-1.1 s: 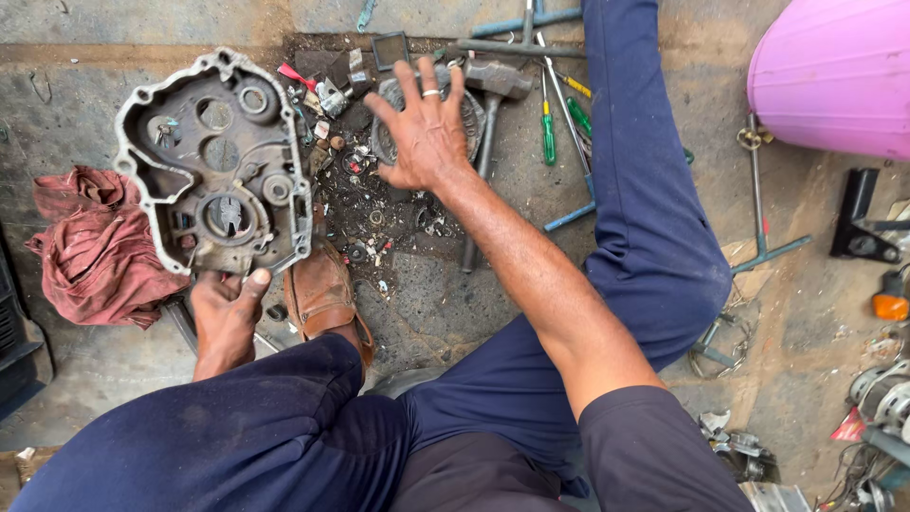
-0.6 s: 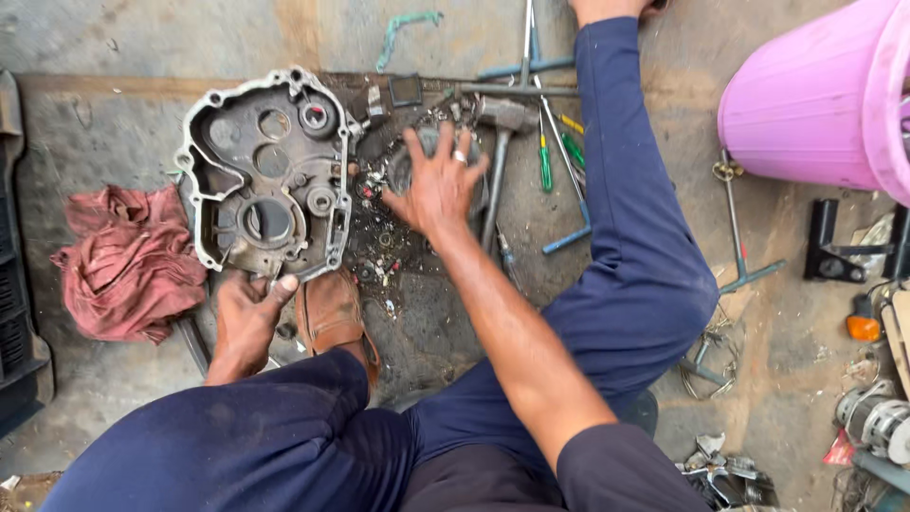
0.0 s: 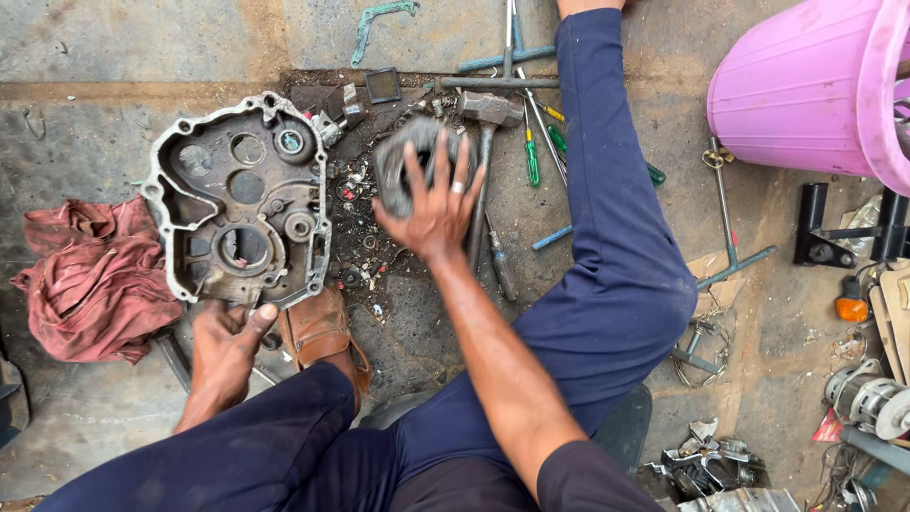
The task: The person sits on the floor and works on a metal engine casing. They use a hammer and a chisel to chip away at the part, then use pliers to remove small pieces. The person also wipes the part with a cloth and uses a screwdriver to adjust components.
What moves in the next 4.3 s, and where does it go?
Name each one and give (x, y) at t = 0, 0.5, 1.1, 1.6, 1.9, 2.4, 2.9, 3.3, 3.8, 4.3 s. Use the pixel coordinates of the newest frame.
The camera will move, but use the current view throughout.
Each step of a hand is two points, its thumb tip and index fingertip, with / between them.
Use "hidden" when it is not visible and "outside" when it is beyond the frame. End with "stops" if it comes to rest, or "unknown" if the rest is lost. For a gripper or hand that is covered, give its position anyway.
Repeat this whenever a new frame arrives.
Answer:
grey metal engine casing: (239, 203) (281, 181) (412, 166) (407, 155) (408, 153) (412, 151) (434, 125) stops
round metal support ring: (421, 166) (441, 143) hidden hidden hidden hidden hidden hidden hidden hidden
metal-handled hammer: (485, 149) (485, 149) (485, 149) (504, 169) (507, 160) (539, 179) (539, 236) (490, 199) stops
left hand: (274, 306)/(250, 320) (295, 287)/(283, 275) (378, 224)/(345, 205) (370, 230)/(343, 193) (373, 224)/(343, 178) (375, 230)/(345, 189) (395, 206)/(356, 163) (388, 200)/(360, 189) (408, 205)/(358, 158) (409, 192)/(332, 104)
right hand: (376, 201)/(407, 145) (405, 196)/(424, 119) (485, 249)/(513, 236) (490, 239)/(516, 228) (495, 236)/(521, 217) (520, 229)/(525, 227) (525, 264)/(521, 269) (497, 220)/(507, 230) (506, 223)/(507, 237) (502, 230)/(501, 242)

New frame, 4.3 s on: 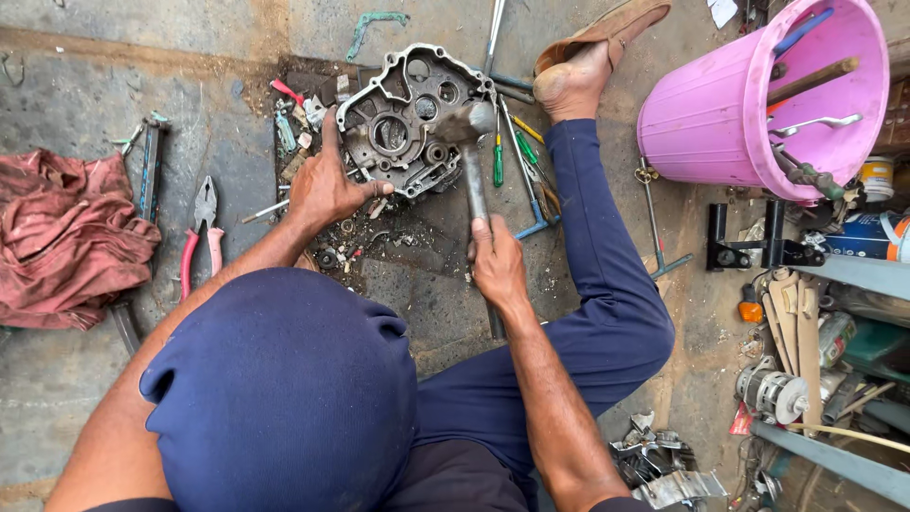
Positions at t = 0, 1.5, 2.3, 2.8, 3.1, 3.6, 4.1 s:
metal-handled hammer: (473, 185) (467, 181) (474, 194) (473, 197) (471, 196) (471, 202) (469, 204)
red cloth rag: (71, 242) (71, 242) (55, 244) (114, 197) (145, 207) (157, 216) (155, 227)
left hand: (392, 187)/(324, 104) (385, 186)/(315, 104) (89, 238)/(46, 237) outside/(26, 181) (217, 249)/(181, 217) (309, 247)/(296, 206) (320, 226)/(310, 202)
right hand: (478, 219)/(476, 234) (461, 209)/(470, 223) (468, 223)/(480, 237) (471, 229)/(478, 242) stops

